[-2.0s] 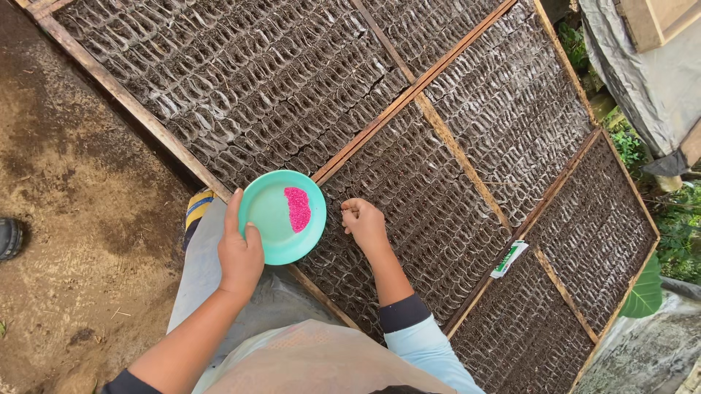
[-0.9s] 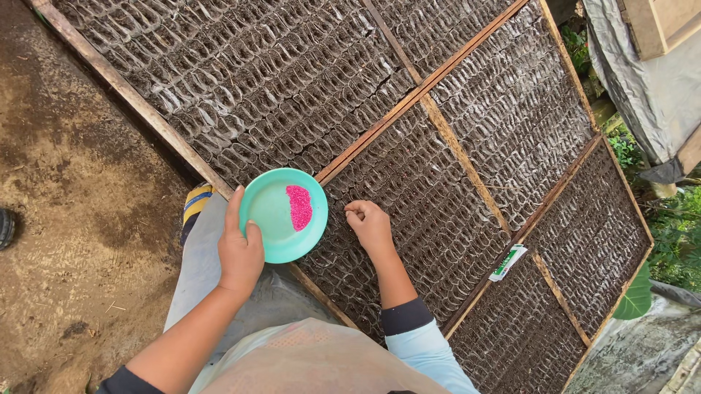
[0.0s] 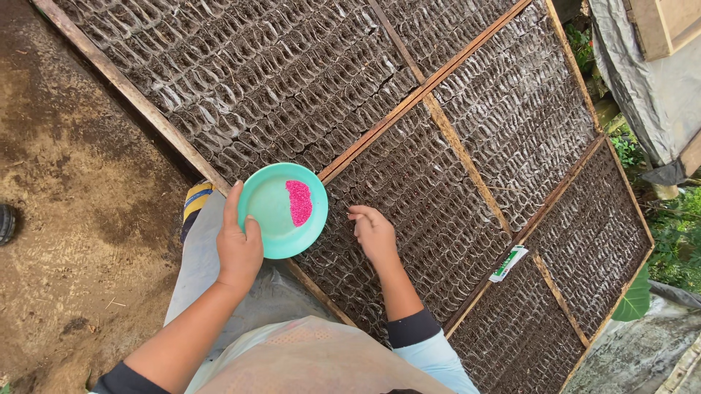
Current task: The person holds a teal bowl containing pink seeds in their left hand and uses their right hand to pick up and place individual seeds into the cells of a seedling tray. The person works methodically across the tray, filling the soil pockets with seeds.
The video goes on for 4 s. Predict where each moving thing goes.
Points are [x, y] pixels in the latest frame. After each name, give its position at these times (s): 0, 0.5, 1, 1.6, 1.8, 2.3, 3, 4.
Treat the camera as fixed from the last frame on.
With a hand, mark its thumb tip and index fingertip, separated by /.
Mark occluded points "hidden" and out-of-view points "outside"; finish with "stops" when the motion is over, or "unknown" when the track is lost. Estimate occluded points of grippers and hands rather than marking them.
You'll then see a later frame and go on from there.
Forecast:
teal bowl of pink seeds: [283, 210] [292, 212] [279, 220] [287, 220] [296, 218] [311, 212] [306, 210] [283, 206]
thin wooden stick: hidden hidden hidden hidden [519, 227] [498, 210] [432, 204] [383, 225]
left hand: [246, 218]/[236, 181] [252, 217]/[235, 176] [238, 231]/[218, 191] [250, 232]/[234, 194] [259, 230]/[244, 190] [274, 219]/[262, 180] [267, 216]/[254, 175] [240, 218]/[224, 177]
right hand: [361, 217]/[351, 209] [394, 220]/[395, 222] [393, 220]/[394, 219] [499, 223]/[489, 226] [487, 209]/[507, 202] [481, 195]/[467, 197] [424, 197]/[416, 196] [377, 220]/[367, 222]

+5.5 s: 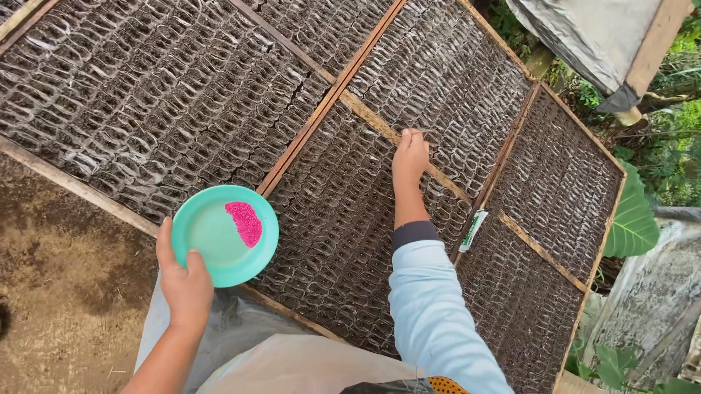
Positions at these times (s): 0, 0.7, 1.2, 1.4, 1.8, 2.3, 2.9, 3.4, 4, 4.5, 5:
teal bowl of pink seeds: [225, 235] [220, 227] [234, 254] [228, 267] [219, 273] [216, 264] [220, 264] [220, 266] [215, 263] [215, 269] [196, 270]
left hand: [187, 252]/[163, 219] [177, 249]/[152, 214] [195, 265]/[179, 225] [189, 278]/[183, 236] [182, 278]/[181, 238] [180, 272]/[178, 230] [182, 269]/[182, 228] [182, 271]/[181, 232] [179, 272]/[173, 235] [177, 278]/[175, 240] [156, 283]/[148, 245]
right hand: [411, 131]/[404, 138] [349, 229]/[355, 236] [305, 256]/[306, 272] [289, 253]/[285, 246] [274, 261]/[270, 264] [284, 245]/[286, 246] [269, 264]/[271, 260] [264, 272]/[270, 266] [283, 255]/[280, 252] [267, 266]/[266, 266] [269, 259]/[267, 256]

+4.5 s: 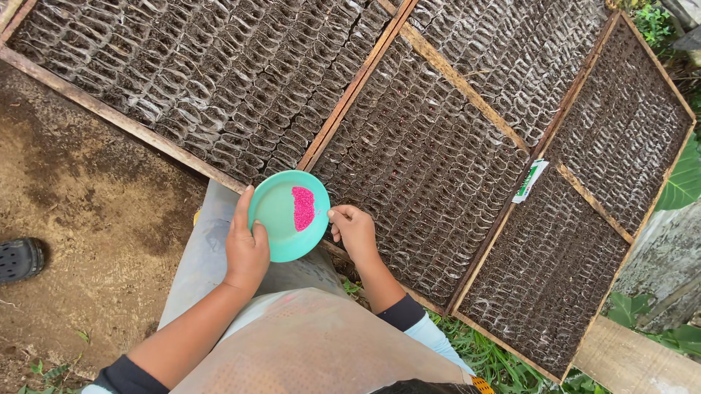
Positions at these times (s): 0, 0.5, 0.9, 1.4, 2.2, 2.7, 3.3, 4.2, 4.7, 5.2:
teal bowl of pink seeds: [288, 216] [270, 217] [274, 220] [267, 227] [246, 229] [236, 230] [246, 231] [252, 229] [237, 225] [259, 220]
left hand: [254, 224]/[250, 188] [236, 228]/[226, 192] [240, 229]/[233, 193] [232, 239]/[223, 202] [210, 244]/[194, 208] [199, 246]/[178, 212] [213, 248]/[195, 214] [221, 249]/[201, 219] [205, 245]/[181, 215] [228, 237]/[210, 205]
right hand: [333, 214]/[330, 213] [335, 207]/[331, 204] [319, 215]/[319, 215] [326, 221]/[324, 221] [323, 219]/[320, 215] [313, 224]/[309, 218] [281, 222]/[294, 213] [302, 217]/[300, 219] [310, 201]/[307, 200] [301, 210]/[304, 209]

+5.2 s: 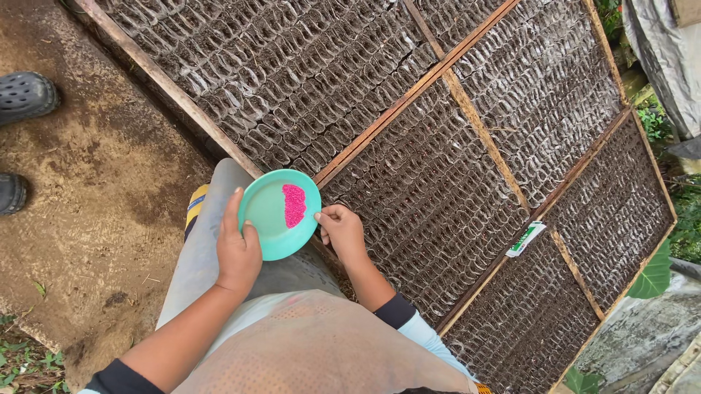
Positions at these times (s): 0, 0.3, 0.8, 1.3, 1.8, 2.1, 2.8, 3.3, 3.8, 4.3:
teal bowl of pink seeds: [279, 214] [279, 212] [275, 206] [282, 203] [298, 198] [300, 193] [314, 182] [309, 178] [321, 177] [317, 171]
left hand: [245, 223]/[238, 188] [245, 221]/[236, 187] [241, 217]/[229, 182] [248, 212]/[239, 177] [266, 204]/[259, 169] [267, 200]/[260, 164] [281, 189]/[278, 153] [276, 187]/[270, 152] [287, 183]/[284, 150] [283, 180]/[276, 144]
right hand: [318, 214]/[319, 215] [331, 208]/[327, 210] [341, 195]/[337, 196] [347, 189]/[343, 186] [344, 192]/[341, 195] [356, 184]/[350, 183] [348, 187]/[350, 185] [359, 182]/[358, 182] [351, 179]/[355, 180] [363, 174]/[361, 175]

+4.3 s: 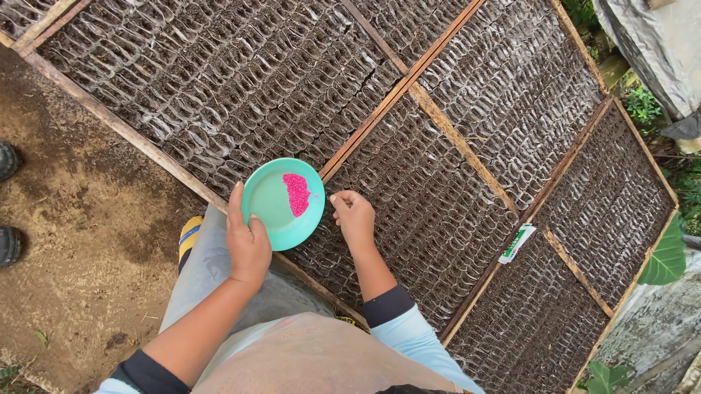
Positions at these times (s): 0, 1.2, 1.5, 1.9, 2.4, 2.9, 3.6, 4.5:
teal bowl of pink seeds: [283, 204] [277, 195] [276, 193] [268, 190] [264, 187] [263, 189] [265, 192] [262, 195]
thin wooden stick: [481, 138] [481, 138] [481, 138] [458, 148] [423, 165] [351, 186] [356, 186] [360, 185]
left hand: [248, 216]/[235, 182] [243, 208]/[229, 173] [243, 207]/[230, 172] [234, 205]/[219, 171] [229, 203]/[211, 169] [231, 206]/[211, 171] stops
right hand: [334, 199]/[334, 199] [342, 184]/[339, 182] [347, 178]/[346, 175] [455, 156]/[464, 161] [413, 156]/[395, 163] [348, 182]/[339, 188] [355, 180]/[344, 185] [360, 180]/[348, 183]

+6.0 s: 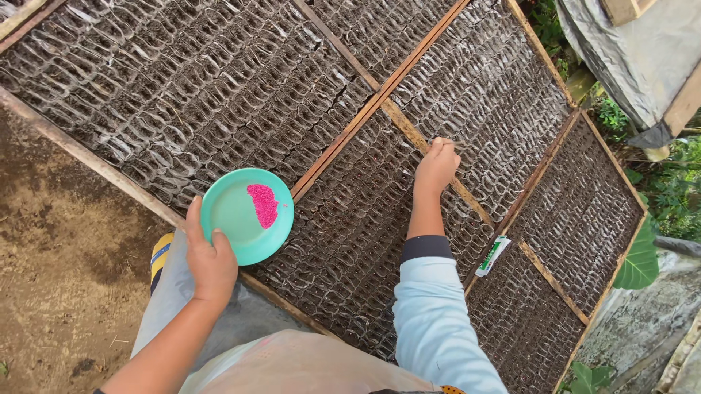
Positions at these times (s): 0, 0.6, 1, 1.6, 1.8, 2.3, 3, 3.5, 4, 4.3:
teal bowl of pink seeds: [246, 216] [276, 205] [279, 203] [271, 200] [284, 201] [283, 201] [289, 197] [287, 193] [296, 184] [302, 179]
left hand: [210, 230]/[192, 196] [240, 217]/[230, 182] [245, 215]/[234, 180] [238, 213]/[224, 176] [248, 212]/[238, 176] [249, 211]/[238, 176] [255, 209]/[244, 173] [254, 207]/[241, 172] [263, 198]/[250, 162] [269, 192]/[256, 156]
right hand: [444, 144]/[434, 146] [317, 203]/[320, 199] [322, 202]/[319, 204] [328, 193]/[329, 192] [318, 196]/[323, 196] [326, 199]/[324, 198] [325, 199]/[330, 196] [339, 182]/[336, 182] stops

